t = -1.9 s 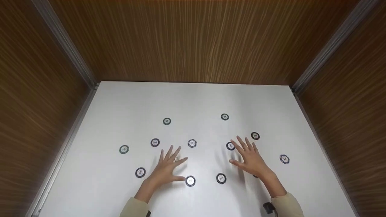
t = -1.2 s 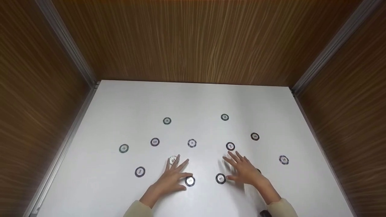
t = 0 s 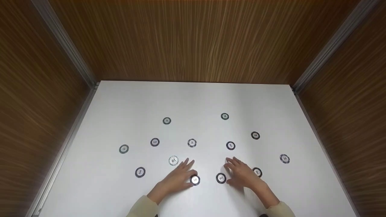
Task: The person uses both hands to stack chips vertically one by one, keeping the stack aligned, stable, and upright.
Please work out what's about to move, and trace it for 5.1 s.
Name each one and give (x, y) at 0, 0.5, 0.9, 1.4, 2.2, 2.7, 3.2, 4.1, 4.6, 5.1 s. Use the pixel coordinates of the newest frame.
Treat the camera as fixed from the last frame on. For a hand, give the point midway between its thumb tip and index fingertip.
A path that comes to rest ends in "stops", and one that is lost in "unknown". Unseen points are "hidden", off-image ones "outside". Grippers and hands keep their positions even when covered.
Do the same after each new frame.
dark-rimmed poker chip: (195, 180) (196, 179) (197, 178) (200, 177) (204, 173) (206, 171) (208, 169) (212, 164) (214, 161) (214, 160)
black poker chip: (221, 178) (221, 178) (221, 178) (221, 178) (221, 178) (223, 174) (225, 167) (226, 158) (224, 154) (221, 151)
right hand: (229, 172) (229, 174) (227, 174) (223, 179) (222, 178) (222, 173) (224, 169) (227, 161) (225, 158) (221, 156)

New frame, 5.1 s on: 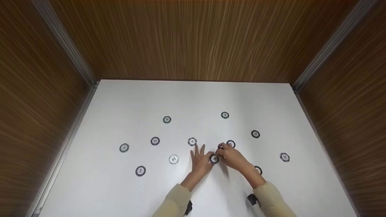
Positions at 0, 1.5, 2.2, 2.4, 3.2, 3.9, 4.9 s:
black poker chip: (221, 150) (216, 154) (214, 156) stops
right hand: (221, 155) (215, 158) (215, 157) (215, 157) (214, 157) (214, 157) (227, 148)

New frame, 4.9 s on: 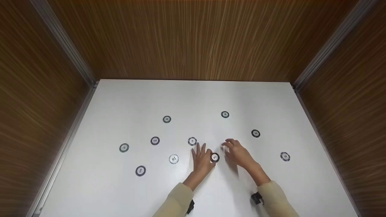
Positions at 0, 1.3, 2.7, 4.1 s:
black poker chip: (215, 157) (217, 156) (220, 151) (219, 150)
left hand: (216, 156) (218, 155) (221, 151) (222, 149)

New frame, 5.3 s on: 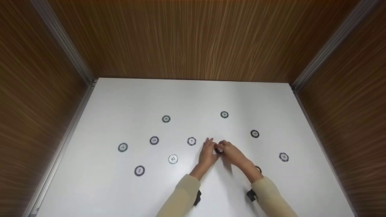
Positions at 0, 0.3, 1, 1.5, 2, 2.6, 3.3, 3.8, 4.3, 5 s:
black poker chip: (258, 169) (258, 169) (258, 169) (258, 169) (258, 169) (255, 169) (254, 167) (252, 164) (246, 160) (238, 154)
right hand: (221, 148) (221, 148) (237, 153) (250, 162) (252, 164) (256, 167) (255, 165) (250, 162) (244, 159) (237, 153)

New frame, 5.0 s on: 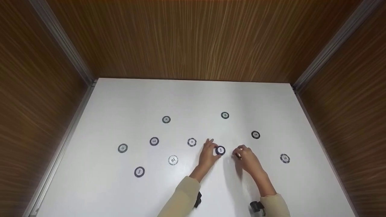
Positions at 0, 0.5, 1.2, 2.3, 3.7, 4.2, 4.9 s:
black poker chip: (238, 156) (235, 152) (227, 149) (219, 150) stops
right hand: (237, 154) (235, 151) (228, 149) (220, 149) (227, 148) (250, 144) (274, 148)

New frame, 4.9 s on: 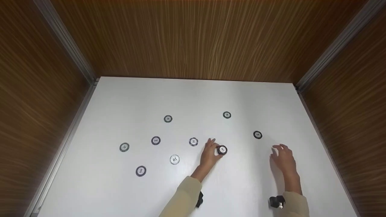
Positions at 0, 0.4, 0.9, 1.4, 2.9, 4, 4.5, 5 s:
purple poker chip with white marks: (287, 159) (287, 159) (284, 157) (283, 158) (256, 152) (229, 148) (221, 148) (221, 150)
right hand: (276, 148) (283, 153) (286, 154) (286, 156) (253, 150) (228, 148) (222, 149) (222, 149)

